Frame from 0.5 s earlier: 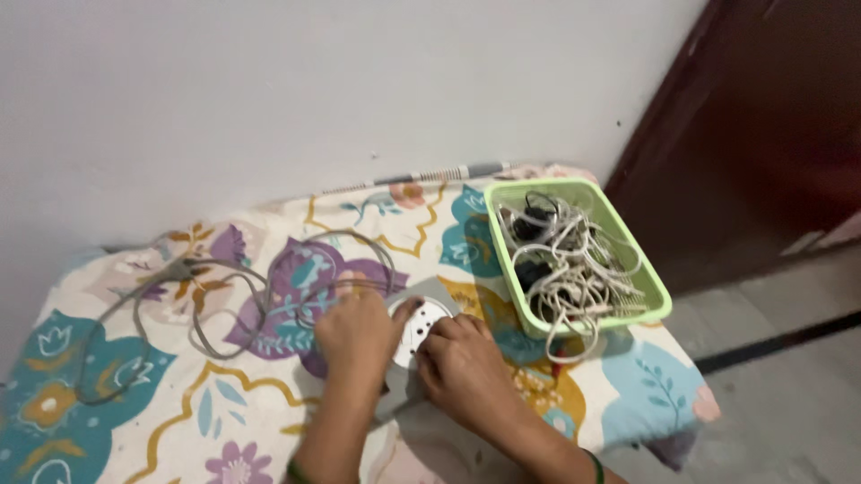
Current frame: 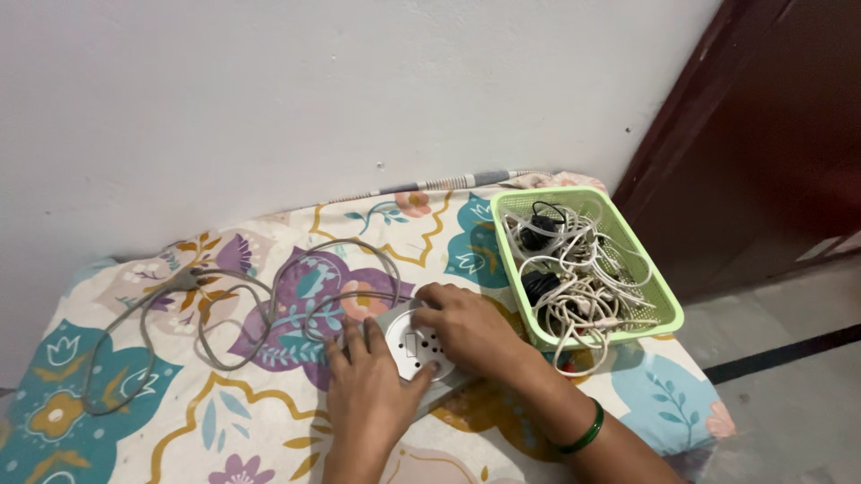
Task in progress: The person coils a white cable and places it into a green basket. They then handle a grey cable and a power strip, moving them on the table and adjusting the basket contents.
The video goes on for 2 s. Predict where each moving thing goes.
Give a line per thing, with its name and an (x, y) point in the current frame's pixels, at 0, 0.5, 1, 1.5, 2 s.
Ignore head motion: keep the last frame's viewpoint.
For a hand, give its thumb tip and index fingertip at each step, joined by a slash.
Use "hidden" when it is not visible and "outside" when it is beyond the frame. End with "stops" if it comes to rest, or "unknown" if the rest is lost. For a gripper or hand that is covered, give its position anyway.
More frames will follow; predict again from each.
grey extension reel power strip with white socket disc: (414, 352) (421, 356) (420, 361) (425, 368) (420, 362)
left hand: (429, 370)/(366, 317) (403, 352)/(374, 331) (400, 346)/(376, 313) (419, 329)/(378, 325) (420, 372)/(366, 313)
right hand: (430, 329)/(416, 324) (439, 332)/(432, 324) (470, 356)/(462, 336) (468, 398)/(457, 384) (445, 346)/(417, 337)

